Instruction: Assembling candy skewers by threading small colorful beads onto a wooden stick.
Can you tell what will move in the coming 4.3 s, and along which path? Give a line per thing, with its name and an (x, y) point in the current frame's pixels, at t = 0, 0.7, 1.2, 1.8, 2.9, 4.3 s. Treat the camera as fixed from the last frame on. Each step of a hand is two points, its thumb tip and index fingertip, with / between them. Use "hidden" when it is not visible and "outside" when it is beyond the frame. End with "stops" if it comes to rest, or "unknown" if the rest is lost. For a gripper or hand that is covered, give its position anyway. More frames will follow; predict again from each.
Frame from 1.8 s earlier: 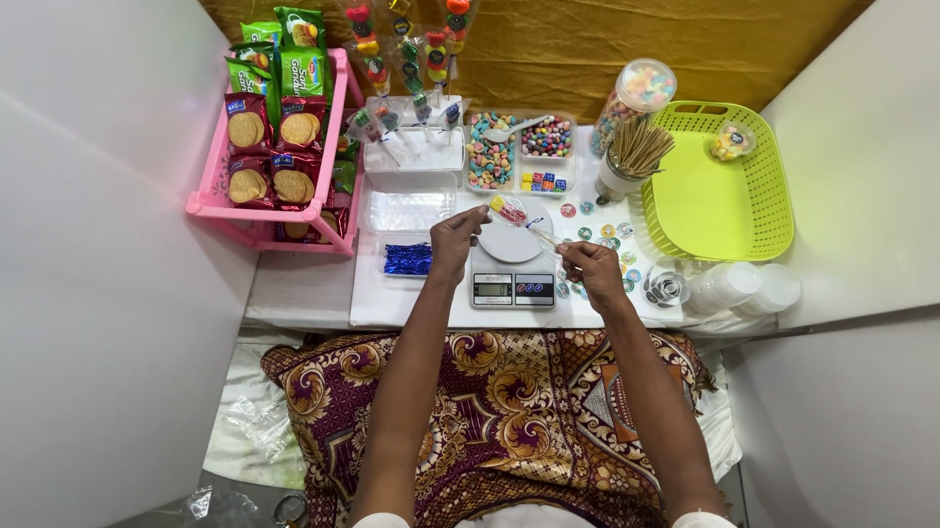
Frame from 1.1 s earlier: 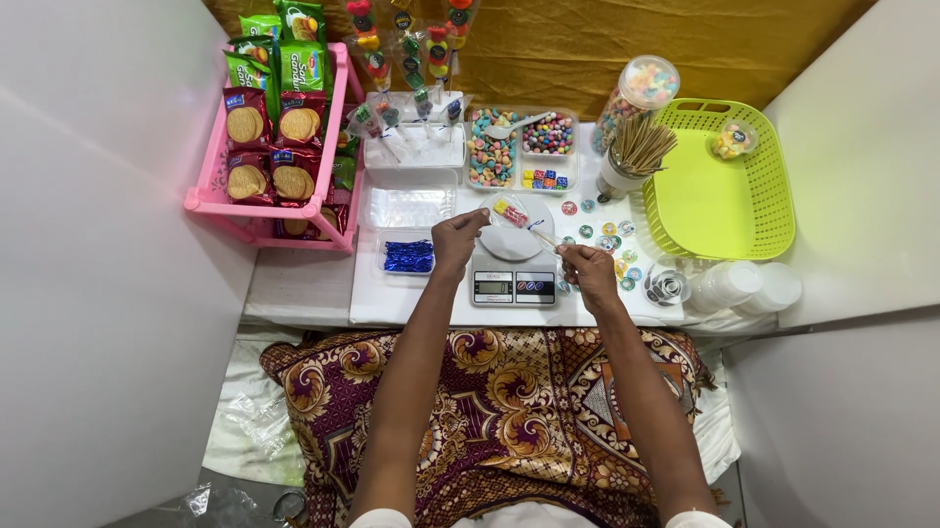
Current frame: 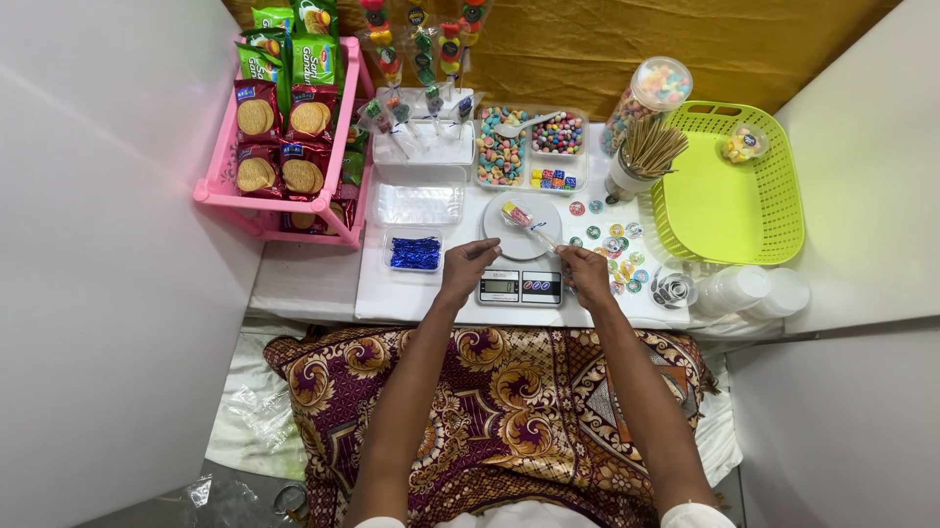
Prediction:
left hand: (500, 250)/(497, 240) (499, 247)/(497, 240) (495, 245)/(494, 239) (498, 247)/(494, 237) (500, 251)/(467, 225) (529, 281)/(481, 224)

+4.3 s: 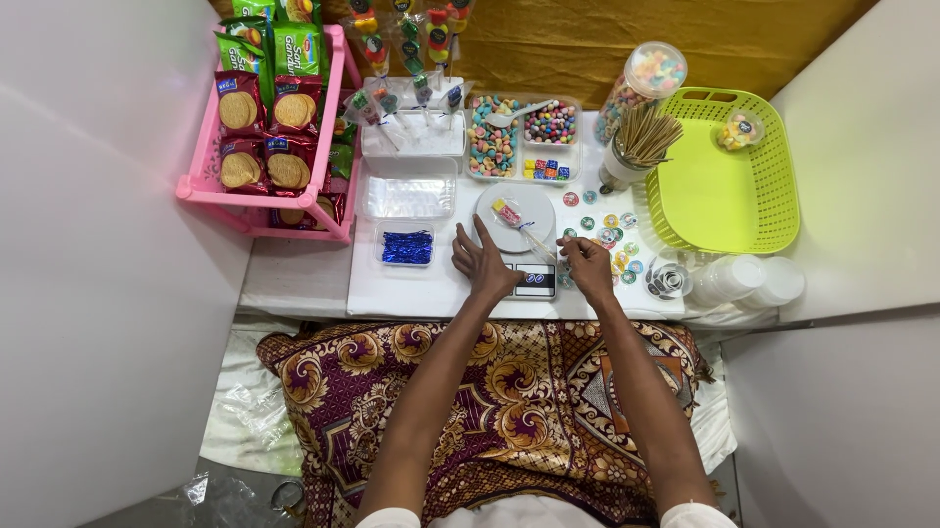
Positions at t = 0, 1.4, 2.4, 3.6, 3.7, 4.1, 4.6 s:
wrapped candy skewer with blue tie: (519, 223) (521, 225) (525, 231) (512, 240) (512, 240) (510, 243) (510, 250)
left hand: (525, 273)/(475, 217) (504, 237)/(481, 209) (506, 234)/(501, 233) (499, 221)/(503, 221) (500, 222)/(503, 221) (501, 225)/(503, 219) (500, 232)/(504, 227)
right hand: (566, 238)/(558, 242) (546, 247)/(545, 245) (553, 261)/(549, 263) (529, 283)/(528, 278) (527, 287)/(527, 281) (524, 293)/(524, 286) (592, 238)/(585, 240)

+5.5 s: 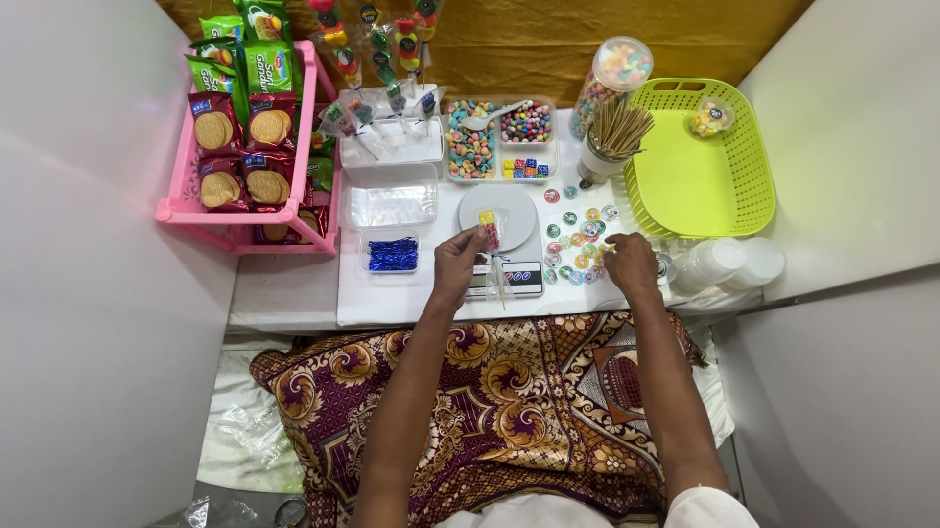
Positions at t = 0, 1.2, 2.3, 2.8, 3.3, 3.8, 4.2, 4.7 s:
wrapped candy skewer with blue tie: (493, 246) (491, 248) (513, 257) (512, 257) (516, 259) stops
small round sticker: hidden (601, 238) (516, 239) stops
left hand: (483, 231)/(486, 226) (479, 233)/(485, 230) (510, 242)/(512, 236) (512, 241)/(512, 236) (506, 239)/(512, 250) stops
right hand: (610, 256)/(606, 244) (599, 244)/(600, 237) (517, 236)/(515, 228) (513, 232)/(527, 206) (521, 234)/(522, 253) (538, 226)/(529, 252) (528, 235)/(521, 244) (526, 236)/(522, 240)

